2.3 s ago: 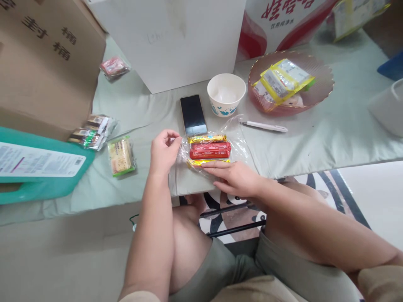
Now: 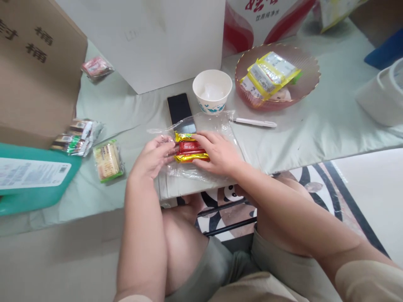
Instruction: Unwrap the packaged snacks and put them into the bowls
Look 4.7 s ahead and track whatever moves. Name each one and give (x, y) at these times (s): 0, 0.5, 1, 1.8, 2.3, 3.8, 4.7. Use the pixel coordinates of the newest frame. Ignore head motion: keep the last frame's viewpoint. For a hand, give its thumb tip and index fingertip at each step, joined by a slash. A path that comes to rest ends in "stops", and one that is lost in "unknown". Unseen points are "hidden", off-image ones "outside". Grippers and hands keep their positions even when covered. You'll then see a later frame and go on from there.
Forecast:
red and yellow snack sticks: (191, 148) (191, 149) (195, 142) (205, 148) (206, 146) (310, 50) (299, 78)
clear plastic wrap: (190, 144) (191, 142) (187, 145) (183, 142) (179, 139) (207, 138) (208, 142)
left hand: (179, 144)/(172, 141) (179, 141)/(173, 144) (166, 129)/(169, 137) (172, 123)/(182, 120) (162, 128)/(168, 122) (186, 115)/(188, 119) (181, 116)/(192, 118)
right hand: (194, 160)/(190, 138) (200, 162)/(192, 138) (197, 157)/(197, 133) (197, 143)/(198, 135) (198, 140)/(197, 137) (292, 64)/(317, 35) (230, 114)/(229, 122)

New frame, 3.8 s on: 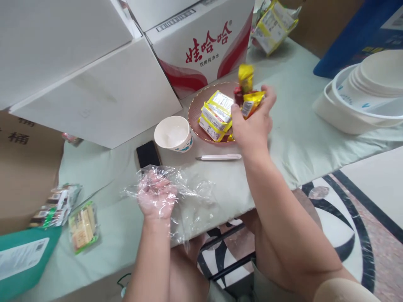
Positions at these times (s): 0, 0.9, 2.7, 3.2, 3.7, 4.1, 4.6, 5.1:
red and yellow snack sticks: (248, 92) (238, 129) stops
clear plastic wrap: (173, 191) (168, 202) hidden (212, 185) (202, 203) (187, 208) (186, 200) (197, 183)
left hand: (149, 174)/(147, 181) (144, 175)/(153, 178) (110, 182)/(111, 190) (138, 182)/(145, 182) (103, 191)/(168, 177) (100, 193)/(152, 182) (136, 182)/(135, 187) (161, 189)/(161, 179)
right hand: (232, 111)/(245, 84) (178, 177)/(181, 182) unknown

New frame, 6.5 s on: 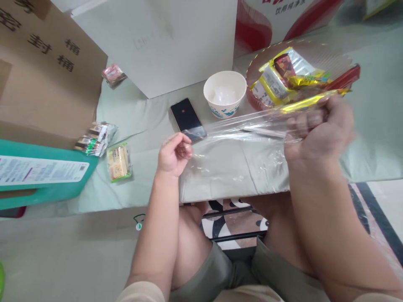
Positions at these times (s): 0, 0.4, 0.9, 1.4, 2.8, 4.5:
clear plastic wrap: (242, 143) (237, 148) (235, 141) (238, 143) (211, 144) (222, 143)
left hand: (184, 130)/(186, 144) (191, 126)/(194, 139) (174, 121)/(181, 139) (194, 138)/(189, 151) (176, 128)/(169, 131) (156, 119)/(167, 138)

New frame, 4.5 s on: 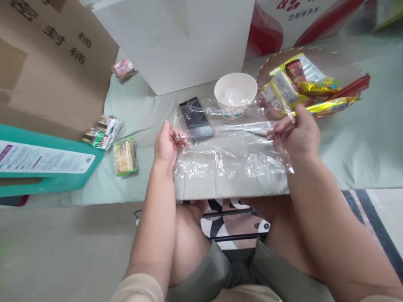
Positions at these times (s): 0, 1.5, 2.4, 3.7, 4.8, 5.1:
clear plastic wrap: (232, 143) (226, 141) (222, 141) (228, 178) (223, 160) (229, 148)
left hand: (167, 115)/(177, 134) (190, 137)/(181, 129) (183, 137)/(173, 125) (197, 149)/(201, 131) (216, 149)/(217, 141) (212, 142)/(209, 136)
right hand: (294, 100)/(282, 127) (264, 116)/(271, 121) (258, 119)/(272, 123) (220, 159)/(223, 157) (230, 143)/(228, 141) (236, 134)/(238, 136)

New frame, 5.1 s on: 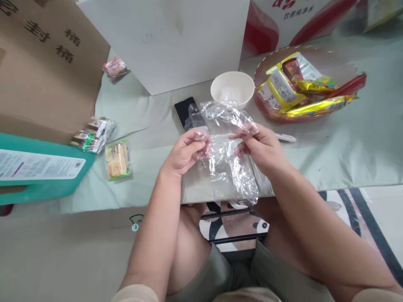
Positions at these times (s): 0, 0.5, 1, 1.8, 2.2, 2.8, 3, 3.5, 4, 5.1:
clear plastic wrap: (227, 149) (231, 151) (223, 155) (219, 153) (223, 151) (222, 148) (223, 147) (230, 145) stops
left hand: (210, 144)/(206, 138) (223, 149)/(222, 138) (219, 142)/(213, 127) (212, 133)/(208, 132) (202, 131)/(208, 141) (211, 139)/(206, 131) (202, 132)/(206, 132) (224, 157)/(223, 141) (217, 145)/(219, 142) (199, 126)/(210, 125)
right hand: (234, 134)/(236, 137) (239, 135)/(240, 128) (231, 144)/(236, 141) (237, 137)/(237, 130) (246, 124)/(239, 127) (236, 142)/(239, 121) (238, 141)/(241, 118) (242, 137)/(248, 117) (244, 136)/(250, 118) (243, 134)/(249, 120)

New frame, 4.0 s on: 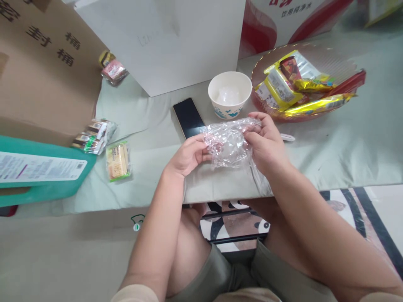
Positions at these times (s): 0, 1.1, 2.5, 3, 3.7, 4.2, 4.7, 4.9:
clear plastic wrap: (229, 143) (227, 143) (221, 138) (211, 111) (222, 135) (225, 145) (221, 147) (224, 143)
left hand: (214, 146)/(217, 142) (196, 127)/(207, 125) (208, 136)/(206, 132) (211, 137)/(204, 125) (216, 141)/(209, 138) (211, 136)/(201, 138) (212, 133)/(206, 143) (218, 144)/(205, 139)
right hand: (242, 136)/(248, 117) (241, 134)/(247, 120) (237, 139)/(232, 133) (228, 140)/(231, 127) (229, 145)/(233, 141) (240, 138)/(240, 137) (234, 137)/(243, 145) (232, 145)/(235, 131)

